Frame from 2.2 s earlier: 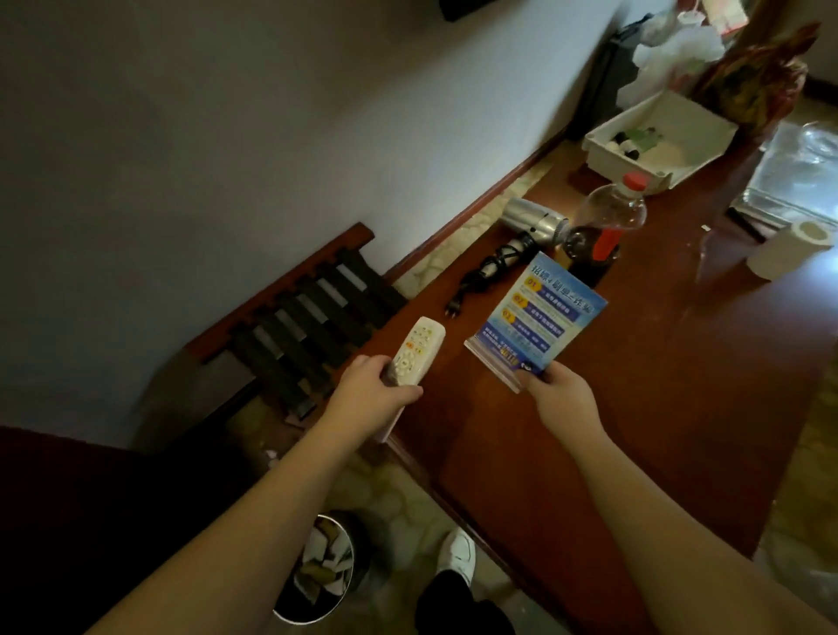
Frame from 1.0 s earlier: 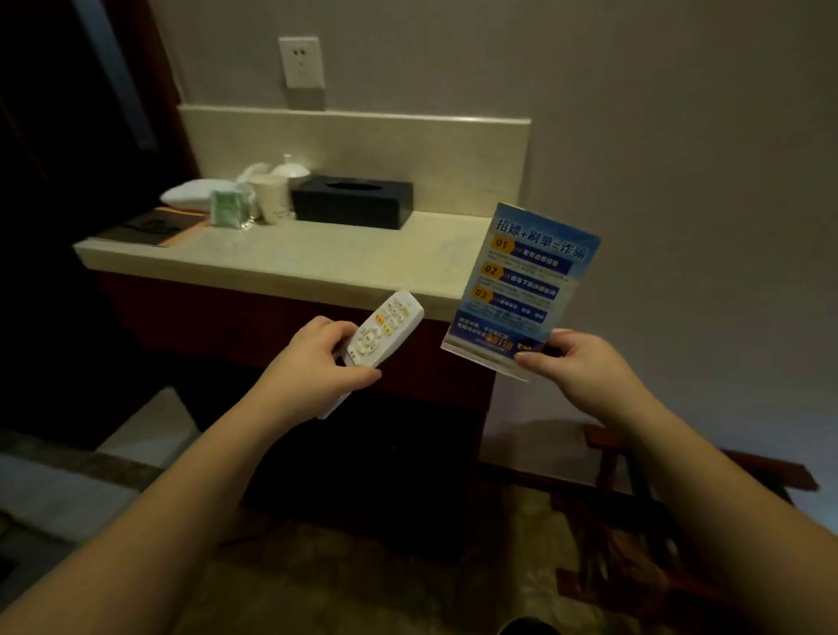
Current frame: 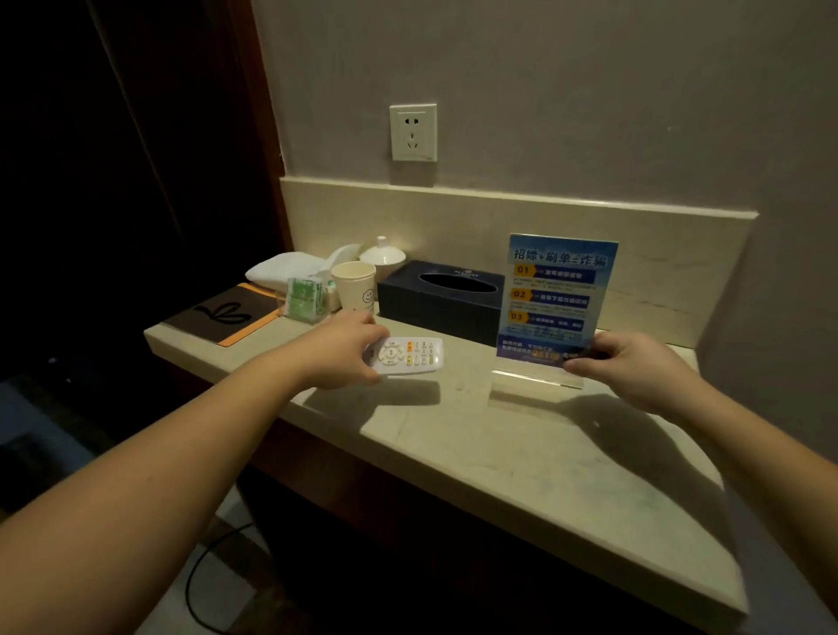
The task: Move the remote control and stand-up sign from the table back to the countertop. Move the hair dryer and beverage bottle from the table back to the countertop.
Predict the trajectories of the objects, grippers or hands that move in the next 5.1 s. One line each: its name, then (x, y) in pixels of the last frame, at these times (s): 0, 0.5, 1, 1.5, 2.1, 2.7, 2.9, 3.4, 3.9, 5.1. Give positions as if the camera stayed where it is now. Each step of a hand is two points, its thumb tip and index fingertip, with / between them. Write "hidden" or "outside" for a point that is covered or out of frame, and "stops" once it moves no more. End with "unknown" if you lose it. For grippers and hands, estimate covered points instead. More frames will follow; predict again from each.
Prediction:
white remote control: (388, 356) (414, 338) (419, 332) (419, 329) (414, 327) stops
blue stand-up sign: (554, 306) (574, 304) (573, 287) stops
left hand: (387, 370)/(394, 334) (408, 350)/(420, 324) (406, 340)/(420, 322) (415, 333)/(426, 317) (414, 335)/(422, 312) (599, 415)/(609, 404) outside/(816, 633) unknown
right hand: (565, 361)/(560, 349) (581, 345)/(582, 337) (577, 328)/(581, 322) (580, 318)/(586, 314) (584, 328)/(611, 308) (696, 487)/(700, 464) outside unknown

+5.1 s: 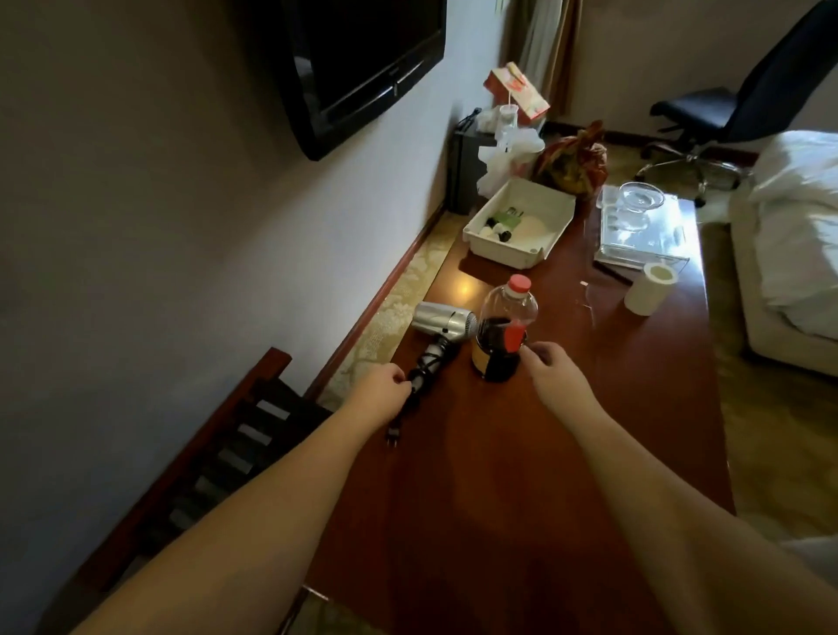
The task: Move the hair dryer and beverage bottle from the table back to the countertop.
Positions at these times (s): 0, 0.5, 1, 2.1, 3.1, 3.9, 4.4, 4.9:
silver hair dryer with black cord: (437, 344) (437, 343) (435, 359) outside hidden hidden hidden hidden
red-capped bottle of dark liquid: (504, 329) (504, 327) (503, 335) (225, 557) hidden hidden hidden hidden
left hand: (410, 378)/(405, 372) (440, 357)/(415, 350) (446, 379)/(434, 387) outside unknown
right hand: (524, 343)/(529, 341) (522, 315)/(517, 325) (515, 322)/(503, 339) (204, 553)/(203, 580) unknown

